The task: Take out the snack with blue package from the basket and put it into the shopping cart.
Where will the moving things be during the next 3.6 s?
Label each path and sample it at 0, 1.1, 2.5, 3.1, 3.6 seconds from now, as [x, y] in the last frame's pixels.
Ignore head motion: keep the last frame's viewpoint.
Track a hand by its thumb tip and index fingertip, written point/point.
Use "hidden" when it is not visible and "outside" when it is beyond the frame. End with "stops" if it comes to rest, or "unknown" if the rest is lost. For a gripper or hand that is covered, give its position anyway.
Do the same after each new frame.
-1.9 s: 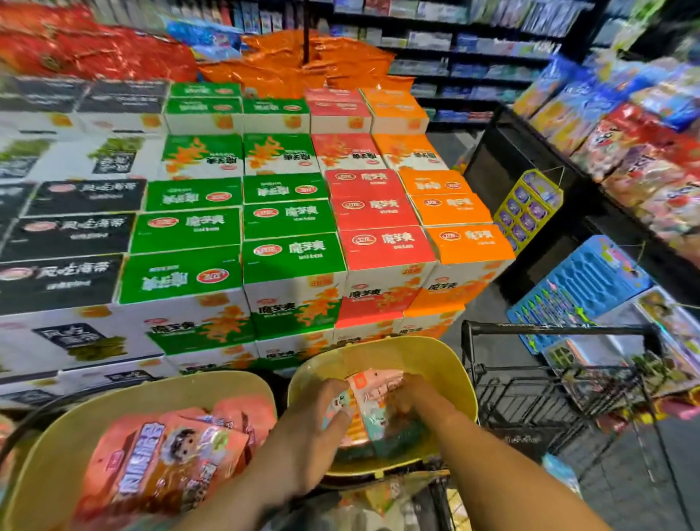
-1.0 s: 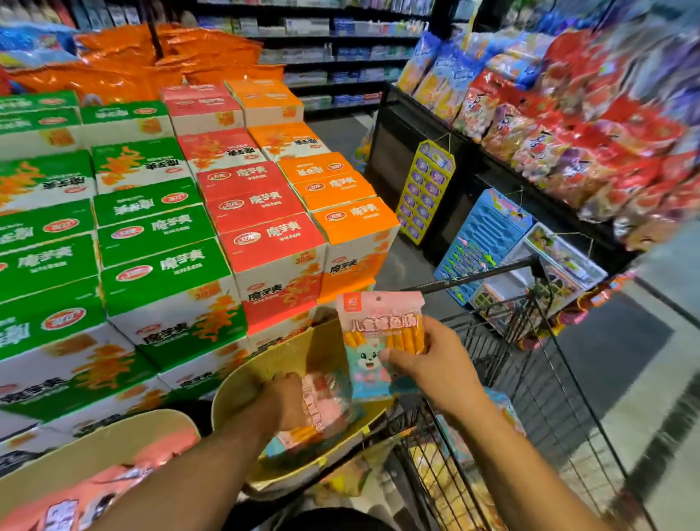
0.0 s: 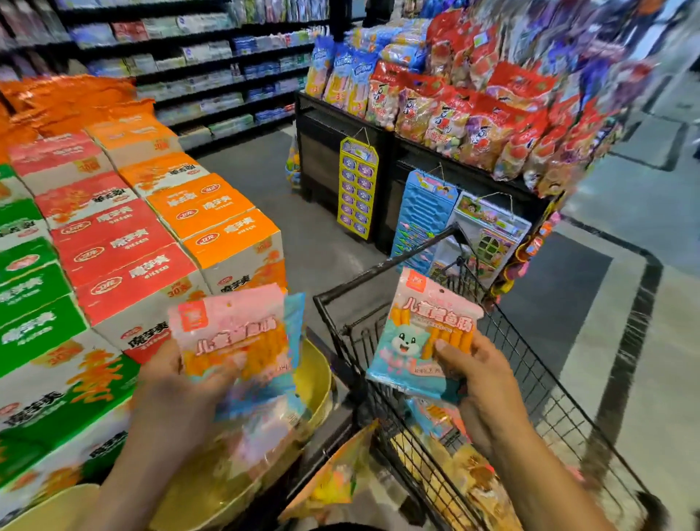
pink and blue sausage snack packet: [424, 337] [605, 448] [435, 394] stops
pink and blue sausage snack packets: [238, 348] [437, 396] hidden hidden hidden
left hand: [244, 361]/[225, 351] [439, 394]/[428, 396] [434, 359]/[440, 356] [438, 367]/[425, 343] [249, 418]/[229, 387]
right hand: [435, 347]/[433, 330] [603, 466]/[611, 469] [424, 394]/[422, 394] [461, 373]/[457, 364] [316, 377]/[302, 358]

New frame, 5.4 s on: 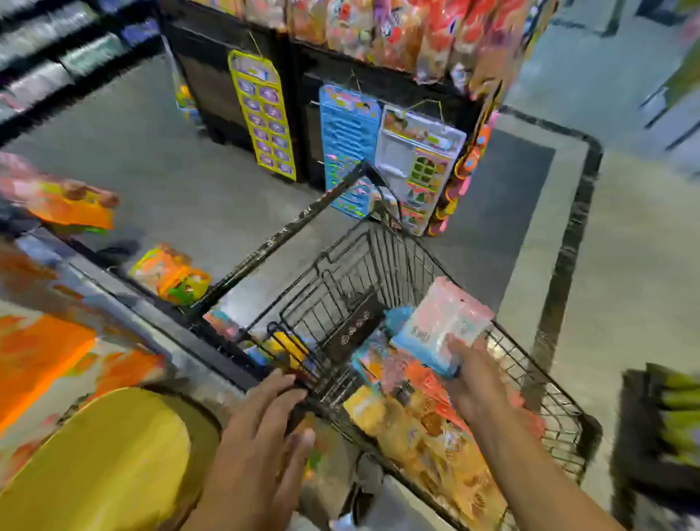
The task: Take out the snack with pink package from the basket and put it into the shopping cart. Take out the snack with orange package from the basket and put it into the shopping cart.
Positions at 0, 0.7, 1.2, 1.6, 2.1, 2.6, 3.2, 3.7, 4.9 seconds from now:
pink and blue sausage snack packet: [442, 325] [388, 355] [379, 352] stops
left hand: [308, 424]/[304, 392] [371, 436]/[358, 422] [378, 419]/[368, 413] [339, 413]/[329, 376] outside outside outside outside outside
right hand: [445, 339]/[443, 333] [383, 365]/[384, 365] [380, 369]/[378, 372] [356, 375]/[360, 345] outside outside outside outside outside

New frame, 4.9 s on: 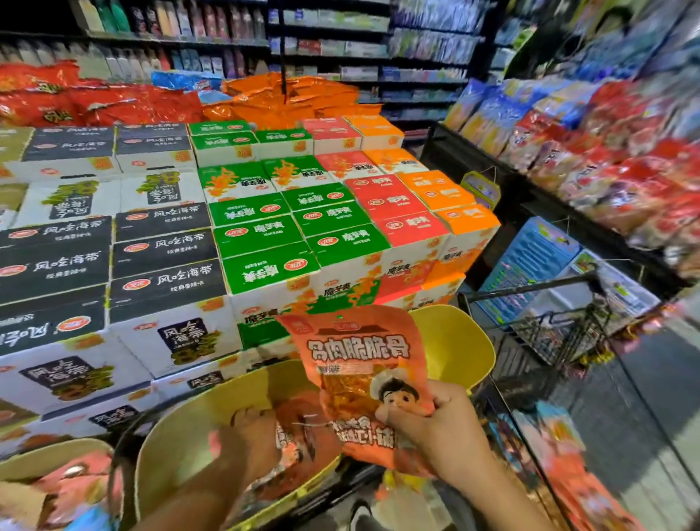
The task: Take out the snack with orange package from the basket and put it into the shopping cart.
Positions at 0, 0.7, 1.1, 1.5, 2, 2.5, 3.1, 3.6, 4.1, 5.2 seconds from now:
orange meat snack packet: [364, 385] [371, 384] [386, 356] [571, 362] outside outside outside outside outside hidden
orange meat snack packet: [293, 440] [274, 454] [256, 388] [432, 348] [663, 401] [676, 451] [650, 456] [642, 476] outside outside
left hand: [271, 449]/[269, 427] [274, 434]/[274, 424] [249, 406]/[252, 371] [417, 352]/[421, 319] [625, 400]/[634, 383] [654, 448]/[652, 439] [623, 455]/[622, 441] [628, 473]/[618, 467] outside [578, 461]/[528, 387]
right hand: [376, 413]/[397, 423] [377, 407]/[389, 406] [387, 383]/[392, 370] [540, 390]/[567, 407] outside outside outside outside outside [599, 439]/[583, 370]

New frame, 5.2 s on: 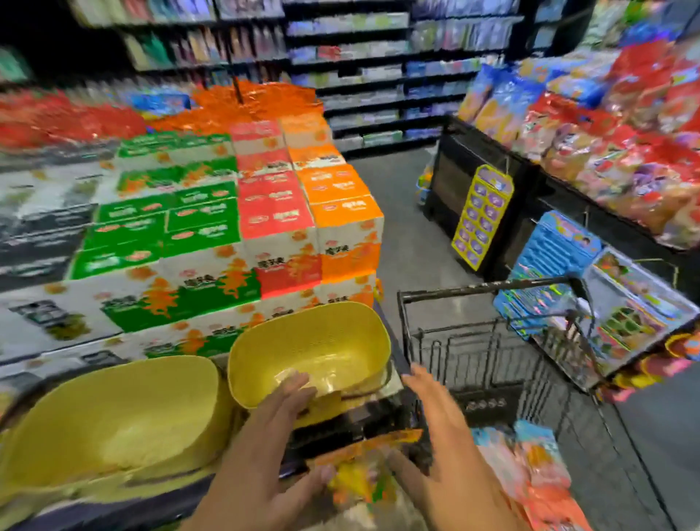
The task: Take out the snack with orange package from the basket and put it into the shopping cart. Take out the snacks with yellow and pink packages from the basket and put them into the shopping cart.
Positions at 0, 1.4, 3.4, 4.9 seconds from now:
left hand: [333, 464]/[315, 382] outside unknown
right hand: [382, 446]/[402, 372] outside outside outside

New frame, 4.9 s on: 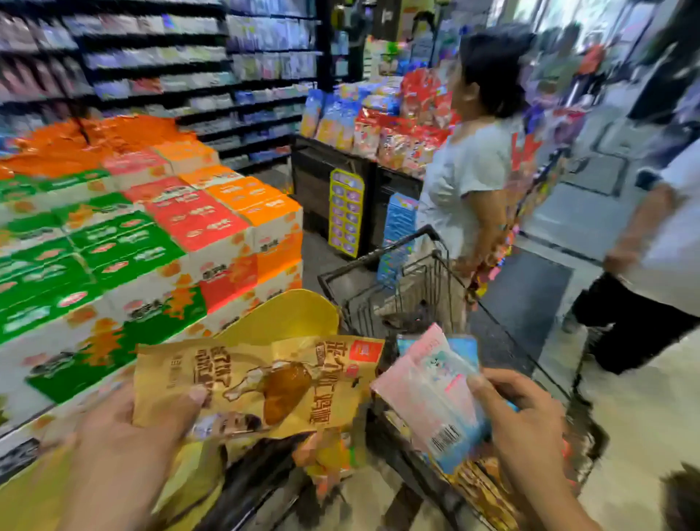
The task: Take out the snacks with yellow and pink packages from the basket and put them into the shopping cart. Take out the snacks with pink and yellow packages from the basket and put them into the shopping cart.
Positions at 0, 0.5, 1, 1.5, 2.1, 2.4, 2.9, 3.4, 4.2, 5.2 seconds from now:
yellow chicken leg packet: hidden [475, 342] [455, 378] [420, 408] [428, 419] stops
pink and blue sausage snack packets: [435, 396] [626, 439] [543, 381] [480, 354] [431, 360] [430, 358] [445, 353] stops
right hand: [471, 380]/[472, 381] [680, 447]/[679, 447] [574, 388]/[574, 383] [498, 360]/[499, 356] [434, 374]/[438, 366] [440, 368]/[444, 369] [470, 346]/[474, 329] [399, 323]/[388, 290] outside outside

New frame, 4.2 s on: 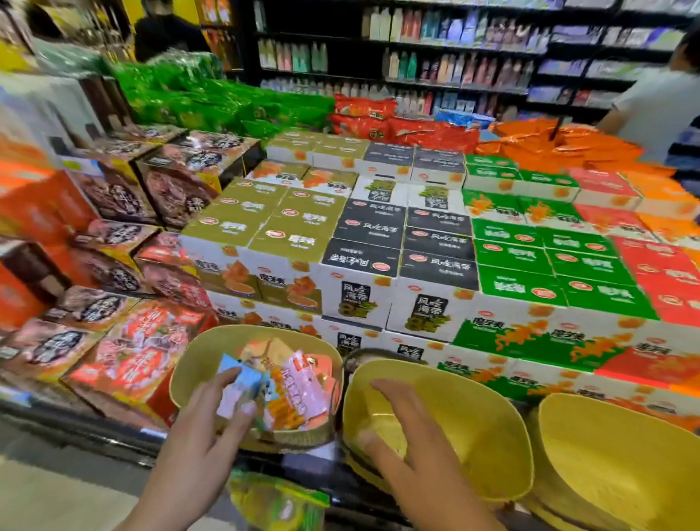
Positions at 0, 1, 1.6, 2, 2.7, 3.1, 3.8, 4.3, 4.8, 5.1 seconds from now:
pink and blue sausage snack packets: [273, 391] [278, 396] [219, 371] [135, 349] [267, 320] [575, 461] outside outside outside outside
yellow chicken leg packet: [266, 355] [266, 355] [265, 365] [250, 377] [446, 372] outside hidden hidden outside outside
left hand: [251, 400]/[244, 371] [262, 392]/[267, 387] [195, 380]/[192, 375] [108, 358]/[96, 359] [224, 299]/[223, 302] [552, 444]/[519, 416] outside outside outside outside
right hand: [359, 434]/[367, 381] [298, 370]/[289, 358] [263, 366]/[267, 361] [245, 385]/[256, 377] [473, 383]/[513, 361] outside unknown

